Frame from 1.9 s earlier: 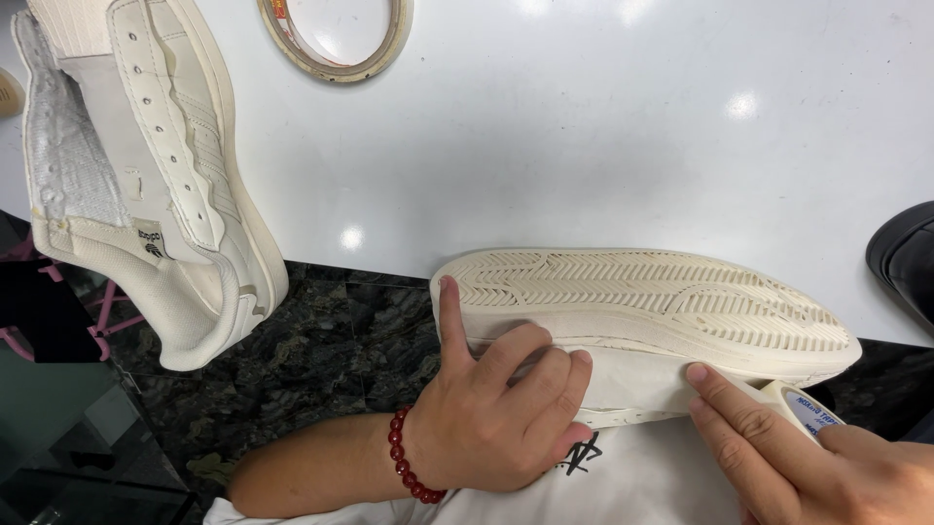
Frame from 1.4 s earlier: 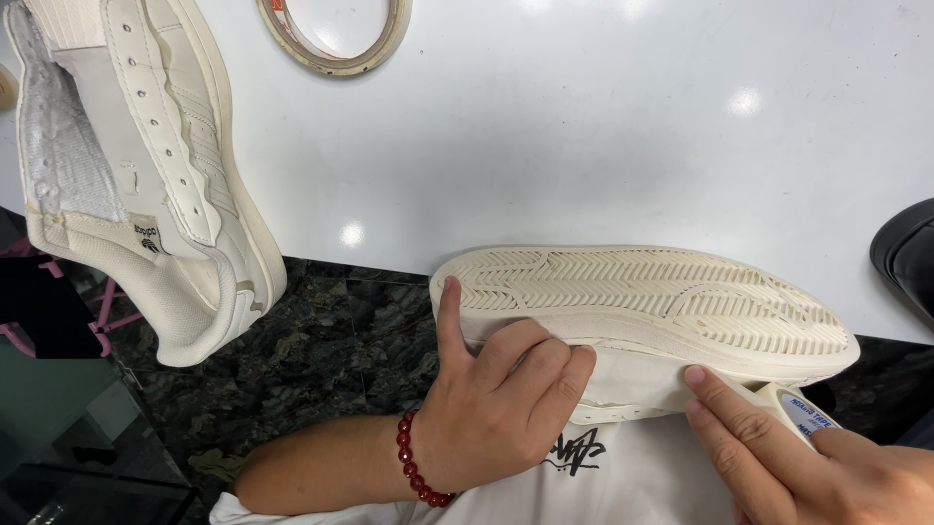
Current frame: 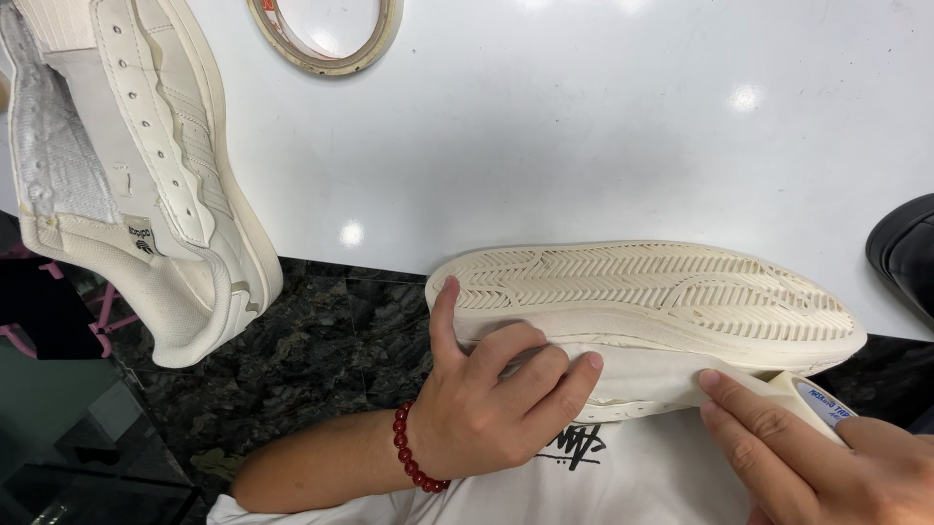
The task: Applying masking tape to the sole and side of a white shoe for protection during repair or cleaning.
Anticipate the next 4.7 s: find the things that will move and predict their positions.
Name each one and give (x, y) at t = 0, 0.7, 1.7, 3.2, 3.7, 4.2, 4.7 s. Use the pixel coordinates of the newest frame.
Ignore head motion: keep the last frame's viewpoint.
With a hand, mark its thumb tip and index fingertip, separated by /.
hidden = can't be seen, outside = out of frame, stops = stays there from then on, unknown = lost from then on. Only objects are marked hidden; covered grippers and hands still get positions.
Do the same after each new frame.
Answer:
wide masking tape roll with blue label: (814, 411) (796, 409) (769, 484) (770, 486) (759, 482) (766, 485) (795, 480)
left hand: (577, 383)/(592, 364) (579, 377)/(598, 355) (577, 377)/(605, 372) (593, 398)/(623, 366) (590, 374)/(613, 355) (589, 376)/(631, 363) (604, 431)/(629, 367)
right hand: (770, 453)/(717, 406) (750, 453)/(712, 402) (750, 480)/(719, 401) (751, 479)/(724, 410) (737, 478)/(719, 414) (740, 480)/(717, 419) (770, 486)/(731, 410)

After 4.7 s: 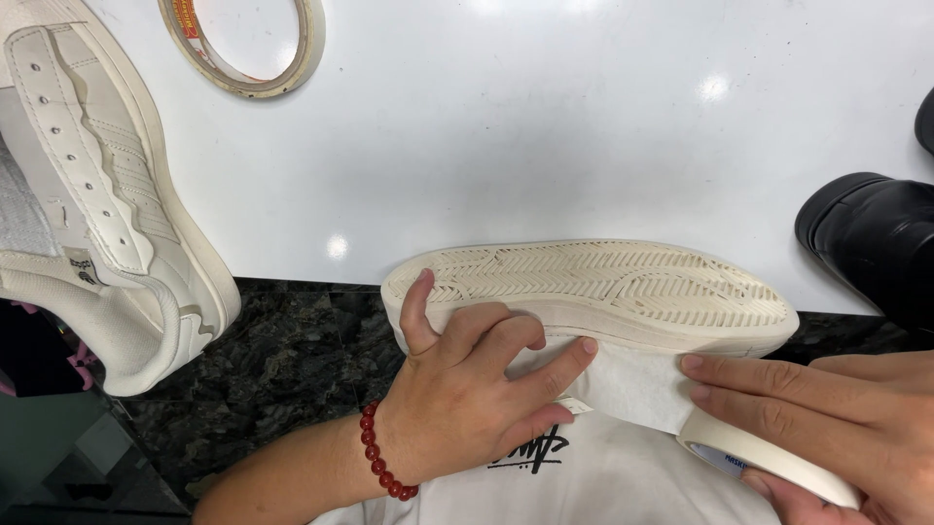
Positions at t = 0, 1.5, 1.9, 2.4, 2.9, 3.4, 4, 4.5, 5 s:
wide masking tape roll with blue label: (765, 459) (746, 452) (739, 446) (743, 448) (752, 451) (737, 448) (734, 450) (743, 450) (751, 447)
left hand: (571, 423)/(589, 357) (515, 372)/(517, 355) (521, 369)/(548, 351) (515, 369)/(530, 357) (502, 385)/(493, 366) (584, 412)/(574, 359) (589, 395)/(596, 369) (573, 417)/(611, 365) (587, 368)/(619, 347)
right hand: (740, 467)/(700, 393) (735, 451)/(703, 381) (730, 443)/(697, 377) (730, 443)/(698, 378) (737, 450)/(703, 384) (730, 458)/(699, 387) (721, 453)/(698, 386) (735, 462)/(700, 392) (732, 466)/(724, 381)

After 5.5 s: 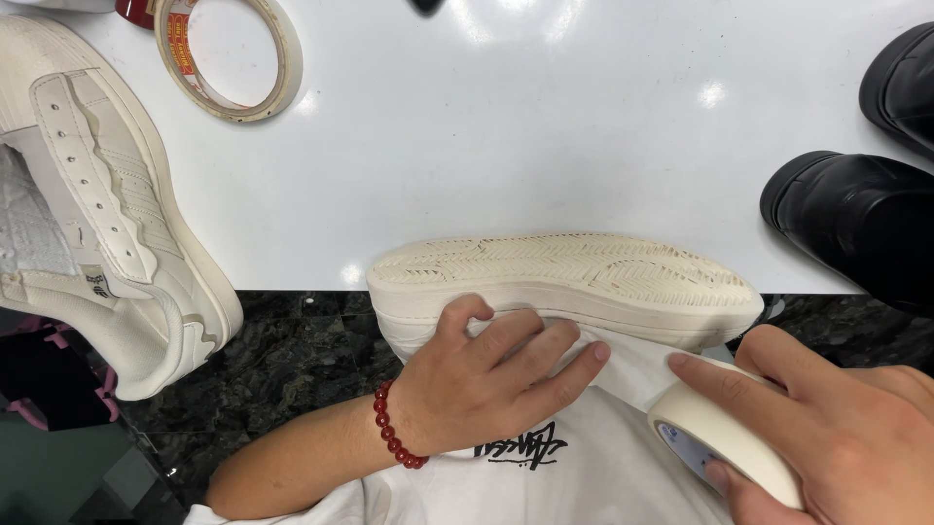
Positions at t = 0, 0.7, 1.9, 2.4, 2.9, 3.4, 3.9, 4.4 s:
white sneaker with masking tape: (562, 300) (569, 306) (559, 302) (576, 288) (581, 287) (582, 285) (584, 289) (578, 282)
wide masking tape roll with blue label: (725, 443) (724, 441) (706, 430) (710, 424) (719, 428) (735, 429) (741, 421) (762, 397)
left hand: (566, 366)/(600, 350) (563, 372)/(592, 351) (564, 386)/(604, 365) (610, 367)/(648, 354) (613, 368)/(648, 357) (625, 370)/(664, 353) (621, 363)/(665, 351) (615, 356)/(667, 329)
right hand: (737, 463)/(694, 350) (737, 461)/(688, 356) (719, 444)/(674, 347) (715, 445)/(681, 344) (725, 470)/(683, 347) (726, 507)/(737, 355) (699, 476)/(709, 372) (728, 457)/(726, 354)

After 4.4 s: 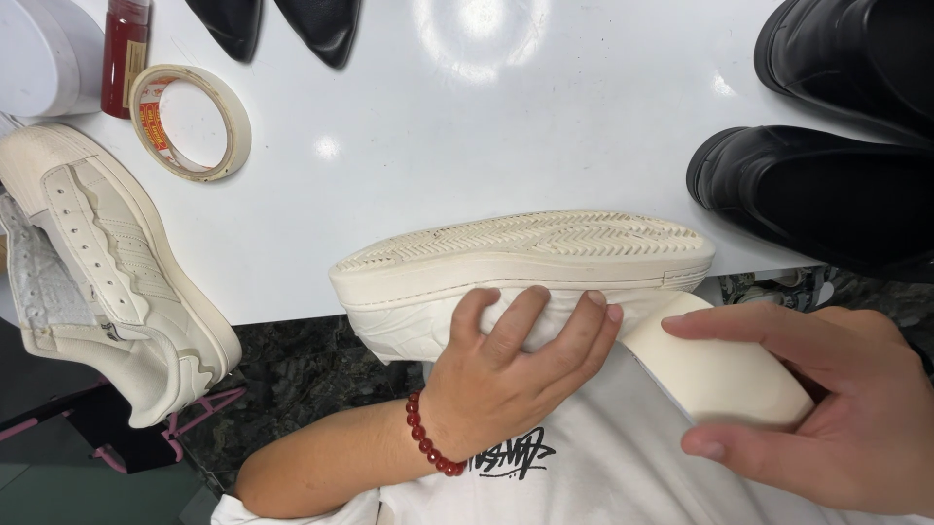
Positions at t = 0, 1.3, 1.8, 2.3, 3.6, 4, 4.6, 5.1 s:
white sneaker with masking tape: (518, 283) (519, 286) (515, 286) (509, 288) (498, 305) (493, 363) outside outside
wide masking tape roll with blue label: (718, 370) (671, 408) (666, 417) (667, 418) (655, 413) (668, 438) outside outside
left hand: (567, 348)/(606, 315) (592, 351)/(617, 319) (594, 349)/(616, 325) (589, 350)/(617, 324) (575, 355)/(636, 337) (565, 395)/(636, 372) outside outside
right hand: (694, 436)/(677, 331) (655, 359)/(660, 318) (660, 356)/(664, 326) (672, 354)/(671, 320) (649, 350)/(650, 324) (663, 375)/(660, 351) (345, 505)/(315, 497) outside

